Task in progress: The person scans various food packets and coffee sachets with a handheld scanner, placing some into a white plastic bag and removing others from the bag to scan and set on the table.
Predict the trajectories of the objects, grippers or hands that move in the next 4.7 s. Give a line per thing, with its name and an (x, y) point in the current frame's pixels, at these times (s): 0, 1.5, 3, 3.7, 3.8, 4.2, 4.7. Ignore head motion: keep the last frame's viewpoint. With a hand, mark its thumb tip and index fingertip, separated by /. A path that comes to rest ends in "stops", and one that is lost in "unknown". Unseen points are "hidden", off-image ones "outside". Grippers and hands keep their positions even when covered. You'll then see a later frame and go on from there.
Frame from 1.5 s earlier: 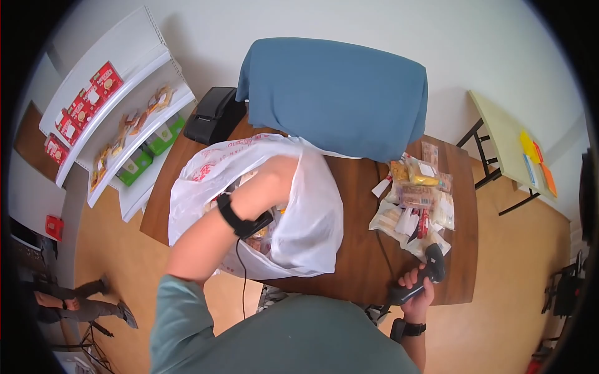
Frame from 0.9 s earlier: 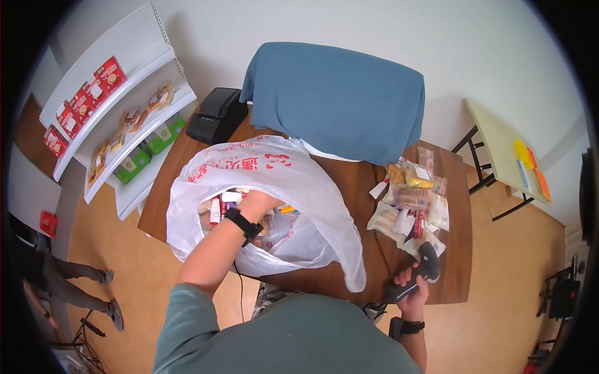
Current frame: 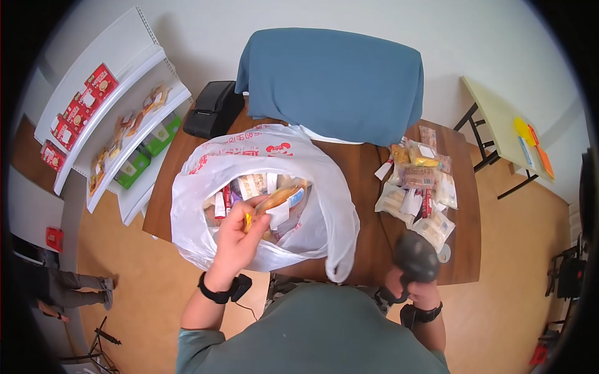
black handheld barcode scanner: (413, 262) (441, 261) (430, 259) (375, 269) (382, 265) (439, 272) (441, 268)
orange snack packet with white label: (279, 201) (425, 237) (433, 242) stops
clear packet of yellow snacks: hidden (318, 219) (304, 231) (340, 236) (344, 239) (387, 240) (422, 226)
left hand: (268, 221)/(258, 225) (402, 244)/(414, 232) (294, 218)/(315, 207) (344, 256)/(343, 217) (351, 259)/(352, 223) (387, 254)/(394, 225) (355, 245)/(361, 251)
right hand: (415, 285)/(402, 265) (443, 268)/(435, 246) (426, 283)/(412, 270) (377, 292)/(373, 276) (380, 289)/(377, 273) (428, 287)/(421, 272) (433, 283)/(426, 270)

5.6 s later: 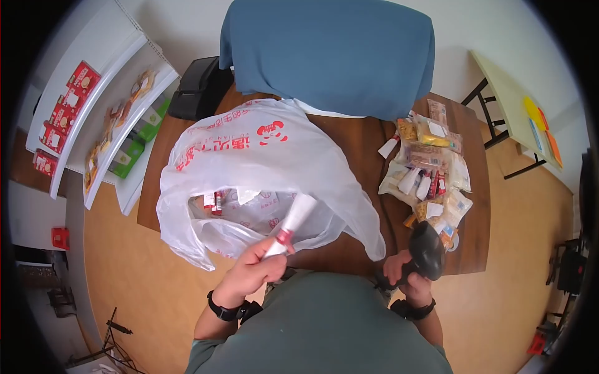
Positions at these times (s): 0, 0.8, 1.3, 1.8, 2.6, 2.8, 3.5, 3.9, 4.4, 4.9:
black handheld barcode scanner: (424, 253) (443, 271) (434, 264) (416, 261) (369, 264) (404, 265) (440, 262) (419, 258) (391, 257) (392, 260)
red and white coffee sachet: (288, 227) (409, 207) (424, 187) (424, 187) (424, 187) (424, 187) hidden hidden hidden hidden
cream-white pastry packet: (248, 194) (248, 194) (248, 194) (248, 192) (307, 231) (336, 226) (437, 190) stops
left hand: (279, 248)/(286, 242) (405, 222)/(409, 213) (293, 219)/(290, 215) (248, 196)/(240, 190) (280, 239)/(274, 243) (318, 216)/(316, 221) (386, 228)/(394, 226) (273, 218)/(276, 208) (308, 163)/(312, 148) (298, 174)/(299, 157)
right hand: (416, 277)/(405, 263) (428, 291)/(419, 274) (419, 288)/(409, 272) (403, 290)/(392, 273) (366, 293)/(358, 260) (387, 296)/(384, 262) (433, 286)/(417, 279) (410, 287)/(396, 268) (379, 287)/(373, 255) (380, 288)/(373, 261)

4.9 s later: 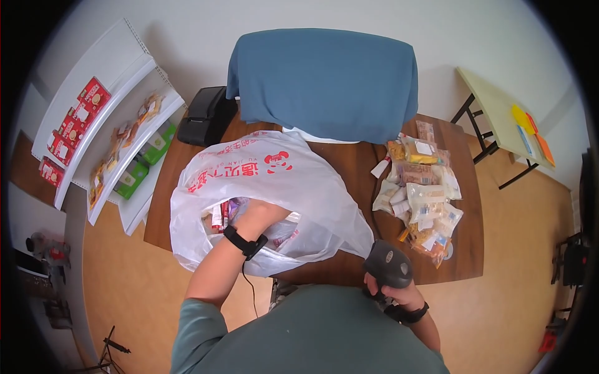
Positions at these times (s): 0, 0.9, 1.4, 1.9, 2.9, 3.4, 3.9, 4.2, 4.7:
black handheld barcode scanner: (388, 266) (349, 284) (411, 274) (435, 276) (388, 283) (375, 292) (367, 283) (360, 280) (345, 272)
cream-white pastry packet: hidden (314, 236) (323, 259) (433, 171) stops
red and white coffee sachet: hidden hidden hidden hidden hidden hidden hidden (284, 227) (288, 214)
left hand: (301, 196)/(300, 180) (316, 212)/(315, 215) (343, 227)/(341, 231) (422, 170)/(424, 169) (276, 186)/(278, 176) (289, 173)/(293, 163) (293, 222)/(298, 208) (278, 229)/(285, 225) (275, 207)/(278, 202)
right hand: (379, 291)/(371, 268) (357, 305)/(348, 278) (395, 296)/(399, 270) (421, 294)/(417, 275) (374, 305)/(367, 286) (359, 313)/(357, 293) (351, 304)/(349, 285) (342, 303)/(341, 283) (332, 298)/(332, 282)

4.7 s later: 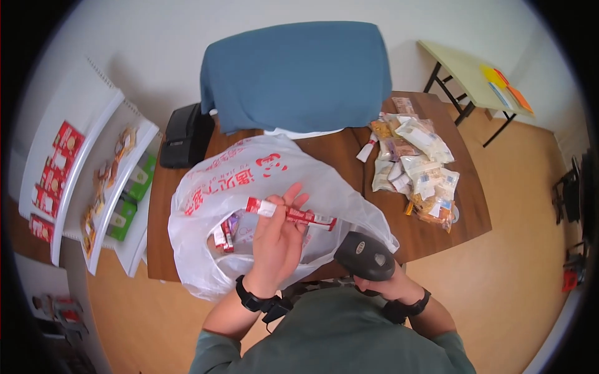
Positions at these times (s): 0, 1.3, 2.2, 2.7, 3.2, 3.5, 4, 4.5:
black handheld barcode scanner: (365, 257) (411, 243) (365, 237) (393, 247) (424, 242) (426, 236) (410, 231) (419, 224)
red and white coffee sachet: (291, 214) (359, 153) stops
red and white coffee sachet: hidden hidden hidden (283, 236) (346, 223) (346, 209) (352, 207) (350, 159)
left hand: (281, 207)/(283, 200) (247, 240)/(249, 228) (234, 225)/(222, 223) (295, 251)/(295, 240) (344, 216)/(345, 205) (353, 209)/(350, 201) (353, 207)/(355, 199) (356, 166)/(350, 157)
right hand: (359, 286)/(355, 271) (410, 264)/(395, 252) (359, 257)/(350, 238) (387, 274)/(376, 249) (418, 263)/(404, 243) (419, 257)/(411, 243) (405, 248)/(401, 242) (417, 239)/(409, 229)

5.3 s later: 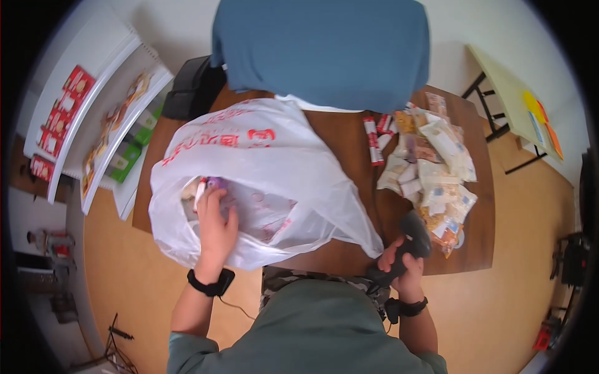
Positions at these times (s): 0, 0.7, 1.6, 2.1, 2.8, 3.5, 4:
black handheld barcode scanner: (411, 241) (410, 240) (363, 285) (417, 268) (391, 268) (378, 268) (382, 269)
purple and brown snack packet: (217, 185) (254, 205) (329, 238) (361, 153) (372, 134) stops
red and white coffee sachet: (199, 192) (199, 192) (199, 192) (199, 192) (212, 190) (269, 227) (318, 254)
left hand: (231, 209)/(226, 195) (255, 218)/(247, 189) (321, 214)/(346, 223) (363, 134)/(382, 140) (220, 211)/(222, 205) (251, 240)/(255, 229) (301, 269)/(311, 250)
right hand: (408, 256)/(398, 241) (407, 254)/(399, 241) (356, 311)/(355, 286) (401, 293)/(393, 267) (379, 294)/(366, 278) (358, 293)/(355, 272) (361, 291)/(359, 276)

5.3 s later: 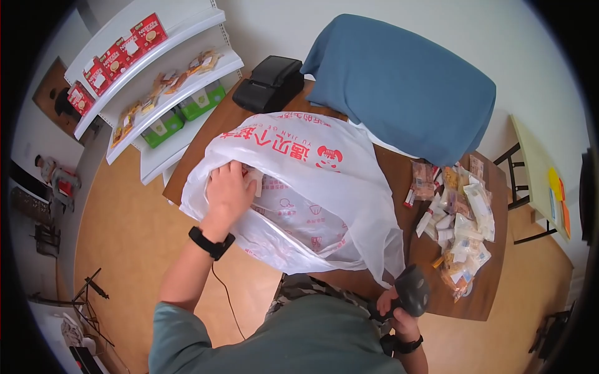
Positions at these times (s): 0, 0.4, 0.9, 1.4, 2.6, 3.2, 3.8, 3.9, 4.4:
black handheld barcode scanner: (410, 292) (409, 293) (406, 289) (408, 292) (433, 297) (441, 311) (424, 298) (419, 297) (398, 275)
white plastic bag with red print: (298, 192) (299, 190) (319, 195) (328, 195) stops
red and white coffee sachet: hidden hidden (288, 180) (291, 186) (413, 243) (439, 215) stops
cream-white pastry packet: (255, 181) (255, 181) (255, 181) (255, 181) (255, 181) (255, 181) (328, 213) (330, 217) (354, 230)
left hand: (252, 179)/(242, 164) (258, 165)/(251, 153) (276, 192)/(278, 181) (279, 194)/(279, 184) (400, 274)/(412, 258) (372, 257)/(380, 249) (314, 231)/(306, 205) (320, 234)/(310, 204) (335, 231)/(331, 222)
right hand: (399, 312)/(389, 300) (395, 315)/(387, 300) (393, 309)/(386, 293) (395, 310)/(392, 292) (413, 308)/(420, 294) (425, 326)/(422, 310) (407, 316)/(403, 298) (403, 314)/(399, 295) (387, 294)/(385, 283)

